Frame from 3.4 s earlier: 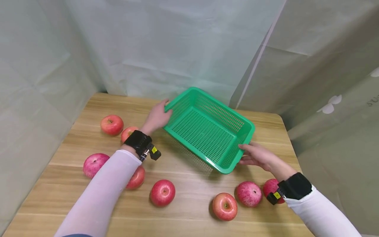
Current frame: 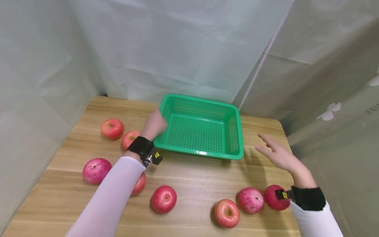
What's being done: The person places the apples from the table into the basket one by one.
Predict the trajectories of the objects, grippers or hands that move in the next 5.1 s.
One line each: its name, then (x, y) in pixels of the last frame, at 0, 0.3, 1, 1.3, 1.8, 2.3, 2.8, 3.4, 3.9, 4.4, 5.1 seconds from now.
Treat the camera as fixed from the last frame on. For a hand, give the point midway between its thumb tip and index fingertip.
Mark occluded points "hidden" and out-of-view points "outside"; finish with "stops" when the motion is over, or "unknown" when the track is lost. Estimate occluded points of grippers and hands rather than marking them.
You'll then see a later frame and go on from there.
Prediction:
small pinkish-red apple: (277, 197) (277, 197) (275, 196) (275, 194) (275, 195) (275, 194) (275, 195) (275, 196) (275, 195) (283, 182) (264, 150)
right hand: (251, 141) (265, 182) (260, 196) (261, 196) (262, 196) (262, 196) (262, 196) (261, 196) (261, 196) (268, 182) (250, 151)

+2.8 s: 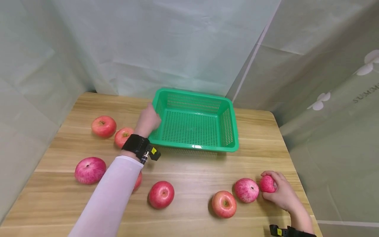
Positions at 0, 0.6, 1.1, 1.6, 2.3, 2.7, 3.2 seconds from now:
small pinkish-red apple: (269, 185) (269, 186) (269, 186) (277, 173) (258, 142) (256, 140) (246, 128)
right hand: (257, 187) (256, 187) (256, 187) (263, 173) (245, 143) (243, 140) (234, 128)

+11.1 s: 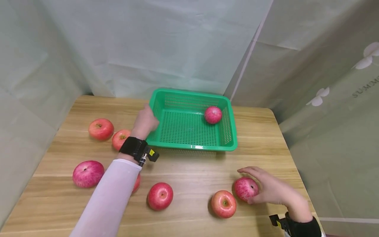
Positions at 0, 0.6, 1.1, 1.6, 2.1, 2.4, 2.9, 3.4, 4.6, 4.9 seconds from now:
mottled pink apple: (246, 189) (246, 189) (245, 190) (245, 189) (245, 188) (246, 188) (250, 185) (256, 167) (232, 134) (224, 129)
right hand: (237, 187) (235, 191) (235, 193) (234, 194) (234, 193) (235, 192) (239, 189) (244, 168) (218, 136) (212, 131)

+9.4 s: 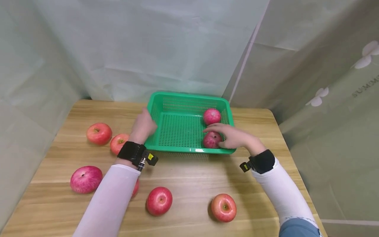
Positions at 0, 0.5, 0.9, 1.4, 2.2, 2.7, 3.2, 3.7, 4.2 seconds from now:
right hand: (205, 138) (209, 139) (210, 141) (213, 141) (216, 148) (216, 166) (210, 197) (209, 213) (208, 220)

